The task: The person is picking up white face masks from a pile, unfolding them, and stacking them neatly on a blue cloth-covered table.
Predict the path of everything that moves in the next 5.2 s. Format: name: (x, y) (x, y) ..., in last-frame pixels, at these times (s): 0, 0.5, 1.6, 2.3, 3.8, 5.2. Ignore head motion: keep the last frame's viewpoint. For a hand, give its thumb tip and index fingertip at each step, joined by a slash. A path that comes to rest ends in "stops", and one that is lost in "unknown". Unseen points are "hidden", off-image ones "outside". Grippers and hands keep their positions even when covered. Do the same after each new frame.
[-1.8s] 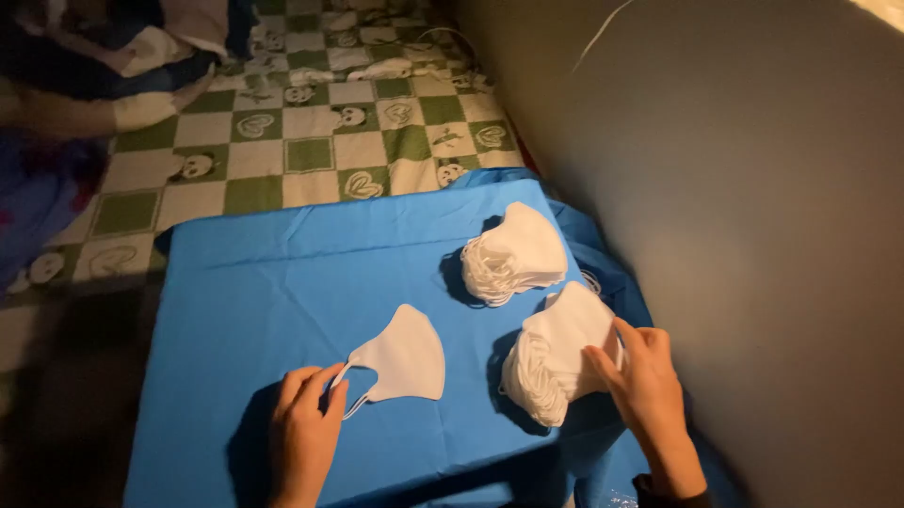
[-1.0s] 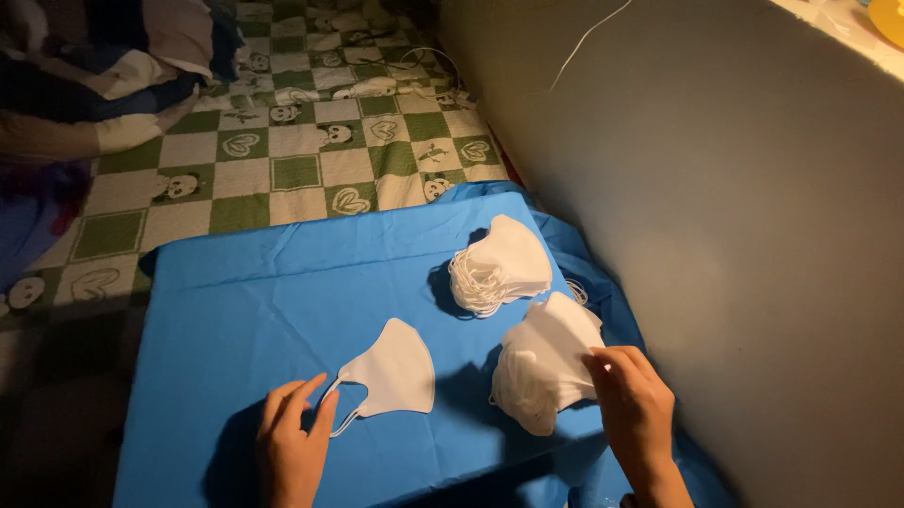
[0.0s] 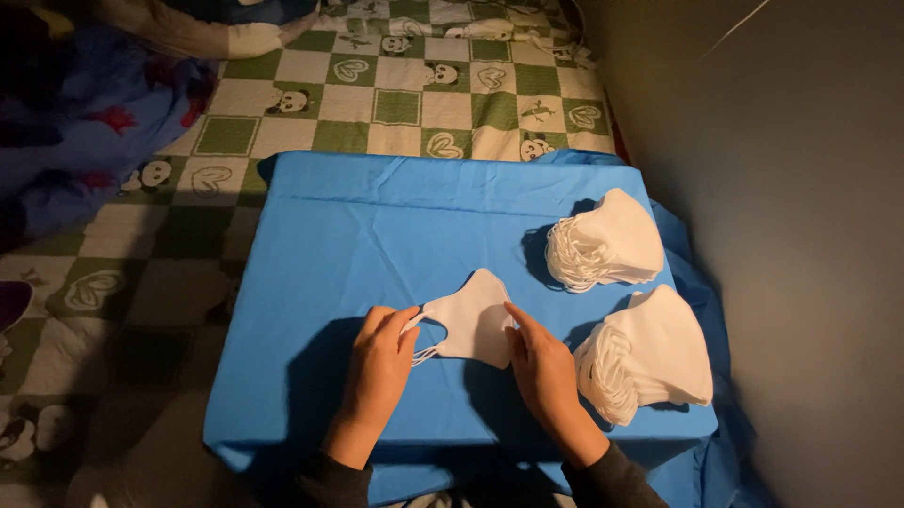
white face mask: (661, 344) (661, 344) (662, 337) (553, 360) (486, 308) (486, 308)
left hand: (412, 331)/(415, 309) (407, 330)/(414, 312) (411, 329)/(407, 305) (479, 379)/(458, 305) (412, 327)/(407, 304) (407, 327)/(407, 305)
right hand: (512, 334)/(510, 303) (509, 338)/(505, 315) (667, 361)/(699, 335) (611, 395)/(601, 366) (535, 355)/(538, 315) (659, 369)/(687, 351)

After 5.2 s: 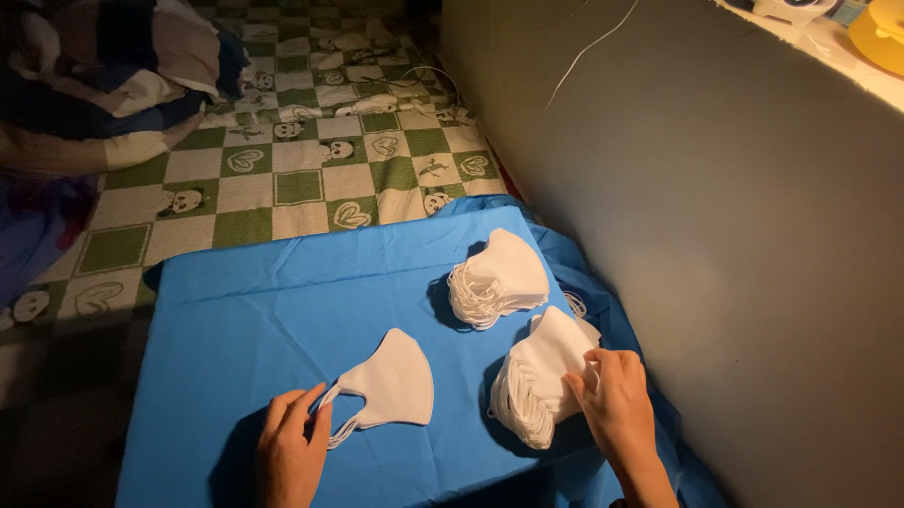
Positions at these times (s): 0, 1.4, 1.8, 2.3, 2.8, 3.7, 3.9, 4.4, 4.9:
white face mask: (558, 354) (376, 389) (344, 398) (352, 395) (390, 378) stops
left hand: (326, 409)/(323, 385) (342, 396)/(344, 374) (318, 405)/(322, 383) (321, 414)/(326, 391) (323, 407)/(314, 386) stops
right hand: (568, 384)/(587, 361) (470, 401)/(452, 369) (431, 395)/(420, 376) (434, 400)/(420, 376) (542, 381)/(543, 356) (566, 382)/(581, 358) (567, 381)/(582, 356) (567, 382)/(580, 356) (569, 382)/(573, 363)

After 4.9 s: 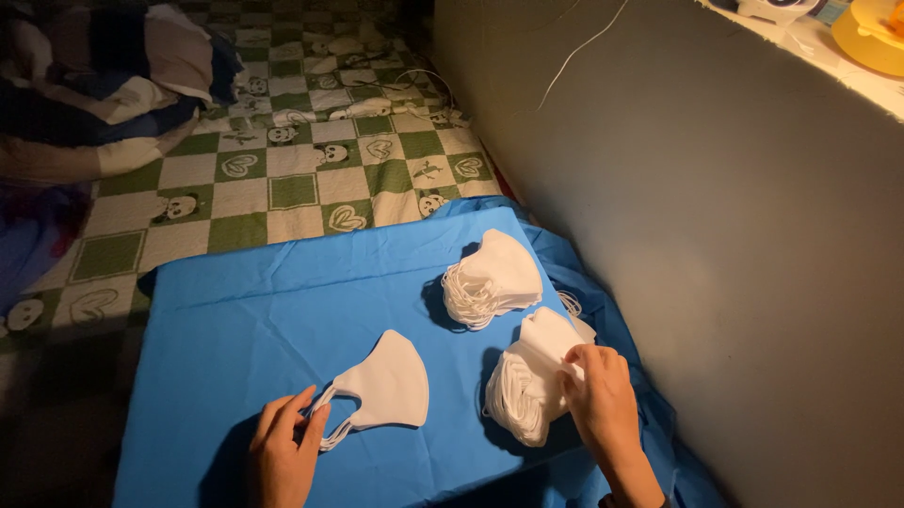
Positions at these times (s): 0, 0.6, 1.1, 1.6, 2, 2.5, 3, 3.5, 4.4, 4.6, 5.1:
white face mask: (551, 353) (548, 355) (452, 403) (403, 395) (381, 390) (382, 384) stops
left hand: (324, 409)/(314, 389) (322, 405)/(315, 383) (387, 426)/(387, 419) (335, 404)/(340, 391) (321, 400)/(324, 384) (323, 410)/(322, 381) (321, 409)/(326, 389) (322, 412)/(303, 387) (321, 412)/(309, 393) stops
right hand: (564, 379)/(567, 361) (576, 384)/(559, 360) (498, 422)/(482, 394) (453, 398)/(434, 376) (427, 384)/(417, 363) (431, 375)/(412, 352) (426, 374)/(416, 358) (514, 372)/(509, 341) (563, 375)/(577, 351) stops

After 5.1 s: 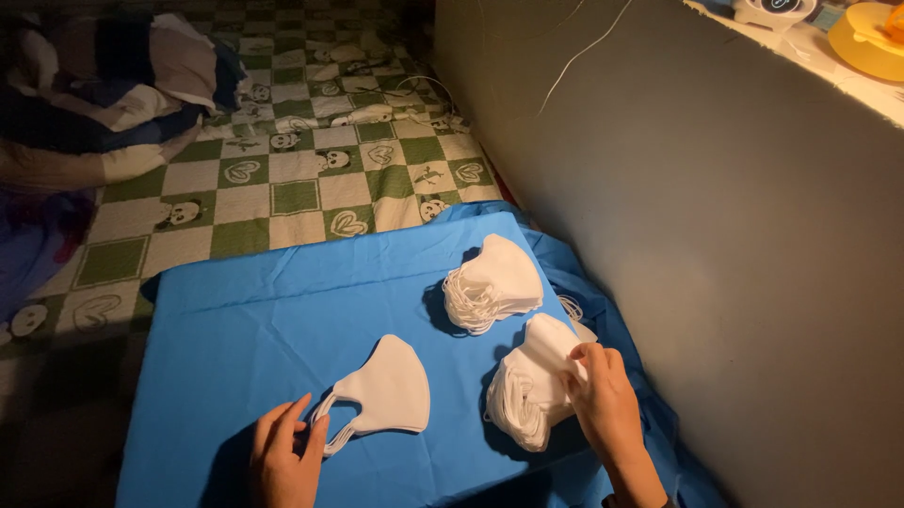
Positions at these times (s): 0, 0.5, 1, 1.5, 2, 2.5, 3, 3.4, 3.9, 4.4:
white face mask: (551, 357) (559, 361) (537, 398) (429, 407) (377, 395) (377, 392) (380, 389) (387, 385) stops
left hand: (323, 419)/(310, 397) (322, 419)/(309, 397) (362, 427)/(347, 383) (387, 427)/(385, 387) (316, 393)/(318, 373) (328, 418)/(326, 390) (318, 424)/(327, 394) (317, 417)/(303, 394) stops
right hand: (566, 378)/(573, 360) (584, 368)/(582, 367) (582, 405)/(564, 396) (477, 396)/(474, 405) (426, 398)/(415, 369) (422, 390)/(412, 367) (421, 393)/(412, 372) (500, 402)/(497, 344) (571, 375)/(592, 347) (567, 380)/(582, 356)

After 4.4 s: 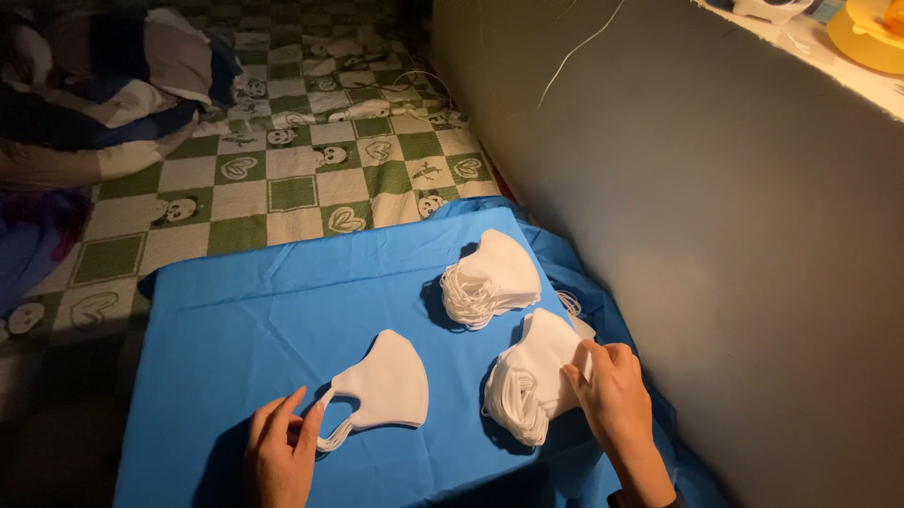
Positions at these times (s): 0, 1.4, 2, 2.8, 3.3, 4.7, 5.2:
white face mask: (551, 357) (548, 359) (467, 420) (391, 380) stops
left hand: (318, 409)/(304, 389) (317, 412)/(301, 389) (428, 466)/(406, 386) (323, 395)/(329, 381) (328, 405)/(326, 379) (309, 436)/(300, 413) (311, 436)/(302, 413)
right hand: (567, 374)/(581, 350) (577, 365)/(577, 357) (506, 419)/(511, 423) (435, 378)/(426, 352) (426, 380)/(415, 356) (556, 375)/(583, 332) (555, 378)/(578, 344)

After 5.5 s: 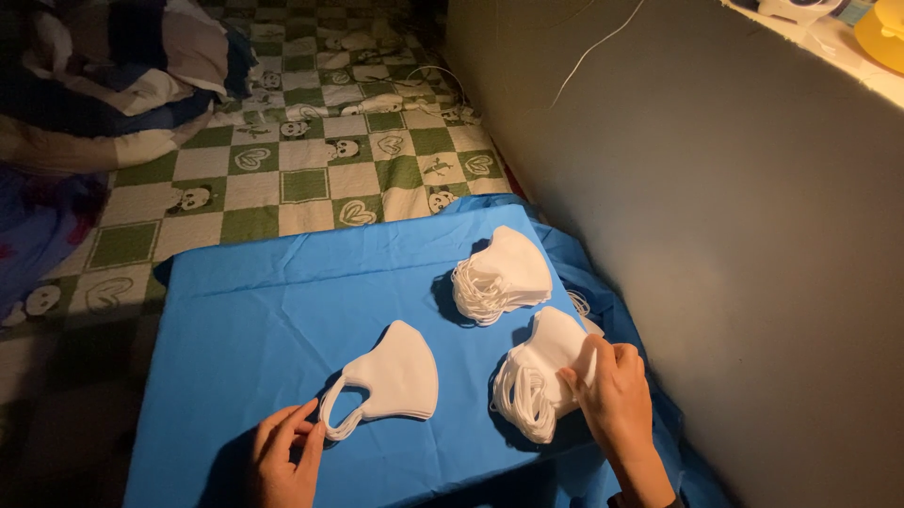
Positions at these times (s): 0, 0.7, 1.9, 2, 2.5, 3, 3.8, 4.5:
white face mask: (557, 354) (557, 355) (563, 351) (563, 351) (558, 361) (552, 361) (392, 375) (393, 377)
left hand: (323, 426)/(313, 402) (323, 429)/(314, 403) (323, 427)/(315, 403) (323, 427)/(314, 402) (323, 428)/(313, 403) (316, 418)/(314, 402) (327, 381)/(330, 357) (332, 408)/(340, 378)
right hand: (564, 376)/(590, 340) (564, 379)/(589, 340) (575, 371)/(599, 345) (580, 368)/(597, 353) (598, 367)/(592, 362) (600, 385)/(593, 375) (434, 382)/(429, 348) (443, 383)/(421, 356)

